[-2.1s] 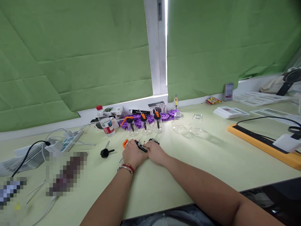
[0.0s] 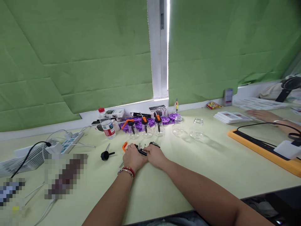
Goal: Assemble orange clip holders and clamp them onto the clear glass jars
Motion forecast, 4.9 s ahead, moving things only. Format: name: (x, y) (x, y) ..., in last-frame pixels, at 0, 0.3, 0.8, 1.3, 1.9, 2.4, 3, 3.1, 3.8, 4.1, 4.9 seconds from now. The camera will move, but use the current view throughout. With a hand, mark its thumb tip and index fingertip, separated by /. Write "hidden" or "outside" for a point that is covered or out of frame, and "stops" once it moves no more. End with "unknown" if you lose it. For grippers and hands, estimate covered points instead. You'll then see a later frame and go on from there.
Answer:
black pump head with metal spout: (136, 147) (136, 147) (135, 147) (132, 149) (132, 152) (126, 152) stops
black plastic tube: (143, 153) (144, 153) (144, 153) (146, 154) (154, 150) stops
left hand: (144, 154)/(136, 147) (143, 155)/(136, 147) (145, 154)/(135, 146) (137, 150)/(131, 146) (135, 150)/(133, 147) (145, 153)/(146, 155) (149, 153)/(149, 158) (149, 153)/(149, 158) (145, 155)/(146, 160) (145, 155)/(145, 160) (147, 155)/(147, 158)
right hand: (148, 153)/(143, 151) (149, 153)/(142, 152) (149, 153)/(144, 151) (150, 157)/(146, 153) (160, 153)/(155, 151) (160, 152)/(155, 152) (161, 149)/(156, 149) (161, 148)/(157, 148) (152, 161)/(150, 161) (153, 173)/(152, 171) (162, 211)/(152, 182)

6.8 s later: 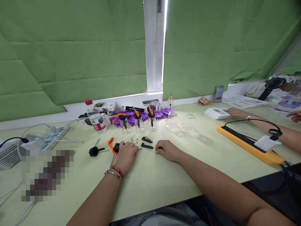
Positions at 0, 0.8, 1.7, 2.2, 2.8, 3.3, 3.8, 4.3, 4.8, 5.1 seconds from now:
black pump head with metal spout: (117, 148) (117, 148) (120, 146) (118, 147) (117, 147) (128, 144) (131, 154) (103, 135) (112, 137) (88, 136)
orange L-shaped handle: hidden hidden (120, 160) (119, 158) (119, 160) (122, 152) (124, 154) (107, 146) (117, 148) (122, 142)
small metal spring: (140, 149) (150, 136) hidden hidden hidden hidden hidden hidden hidden hidden
left hand: (137, 149)/(138, 153) (139, 147)/(142, 141) (116, 141)/(116, 138) (114, 143)/(113, 146) (119, 150)/(118, 148) (131, 148)/(129, 142) (131, 157)/(137, 150) (107, 135)/(107, 133) (115, 135)/(115, 135) (93, 134)/(88, 133)
right hand: (157, 151)/(156, 152) (154, 137)/(154, 139) (145, 136)/(145, 138) (146, 134)/(145, 136) (148, 132)/(147, 132) (131, 149)/(137, 149) (133, 142)/(136, 144) (129, 144)/(128, 146) (117, 141)/(117, 151) (119, 146)/(123, 149)

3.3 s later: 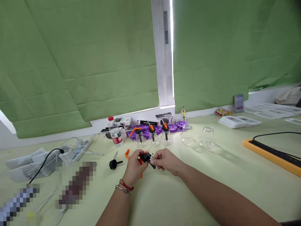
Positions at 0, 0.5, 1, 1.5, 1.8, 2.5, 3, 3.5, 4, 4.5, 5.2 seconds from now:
black pump head with metal spout: (146, 157) (150, 167) (124, 147) (132, 149) (112, 148) (110, 153) (108, 156) stops
orange L-shaped handle: (141, 165) (140, 168) (124, 159) (132, 162) (137, 156) (133, 155) (134, 153) stops
clear glass jar: (167, 139) (167, 139) (167, 139) (167, 139) (167, 139) (167, 139) (167, 137) (167, 135) (142, 185) (142, 190) (141, 184)
black pump head with orange handle and tube: (166, 127) (166, 127) (166, 127) (166, 127) (166, 127) (166, 127) (166, 121) (165, 126) (137, 160) (137, 162) (134, 158)
left hand: (148, 161)/(146, 155) (149, 170)/(155, 164) (128, 148)/(127, 145) (134, 148)/(133, 147) (116, 146)/(112, 145) unknown
right hand: (149, 163)/(155, 162) (150, 155)/(154, 158) (146, 157)/(145, 160) (136, 154)/(136, 164) (137, 159)/(140, 162) (141, 163)/(138, 163) (160, 132)/(160, 121) (163, 132)/(165, 123) (143, 162)/(147, 161) (152, 143)/(158, 150) (160, 152)/(161, 144)

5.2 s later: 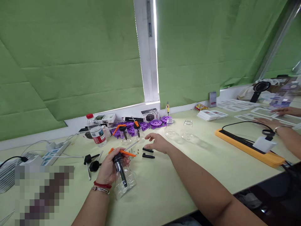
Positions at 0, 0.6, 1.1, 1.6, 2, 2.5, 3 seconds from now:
black plastic tube: (149, 156) (148, 151) (149, 149) (149, 149) (149, 149) hidden hidden
right hand: (144, 148)/(145, 140) (146, 157)/(144, 147) (148, 155)/(144, 143) (147, 155)/(144, 145) (147, 155)/(144, 145) (138, 145)/(142, 150) (138, 145)/(141, 148)

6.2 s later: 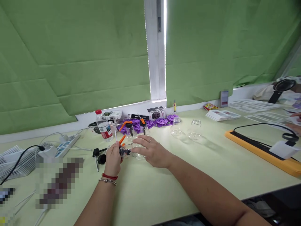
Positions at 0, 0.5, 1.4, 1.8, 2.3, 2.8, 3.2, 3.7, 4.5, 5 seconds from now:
clear glass jar: (138, 151) (138, 149) (178, 135) stops
black pump head with orange handle and tube: (121, 151) (120, 152) (124, 151) (126, 151) (128, 144) (137, 148) (139, 151) stops
right hand: (141, 161)/(132, 149) (146, 156)/(135, 148) (176, 142)/(183, 133) (158, 154)/(156, 142) (142, 151)/(145, 160) (144, 154)/(148, 162) (144, 155)/(146, 161) (143, 156)/(145, 163) (148, 154)/(142, 153) (148, 156)/(141, 156)

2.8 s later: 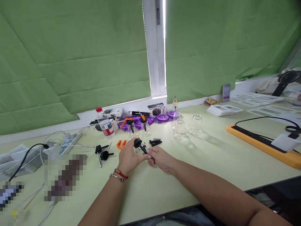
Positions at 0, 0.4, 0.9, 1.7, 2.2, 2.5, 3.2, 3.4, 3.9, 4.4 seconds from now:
left hand: (147, 153)/(138, 139) (149, 157)/(139, 144) (153, 161)/(142, 146) (147, 154)/(139, 145) (145, 153)/(139, 145) stops
right hand: (145, 149)/(149, 156) (144, 150)/(147, 156) (144, 151)/(146, 158) (149, 149)/(143, 149) (149, 151)/(142, 151) stops

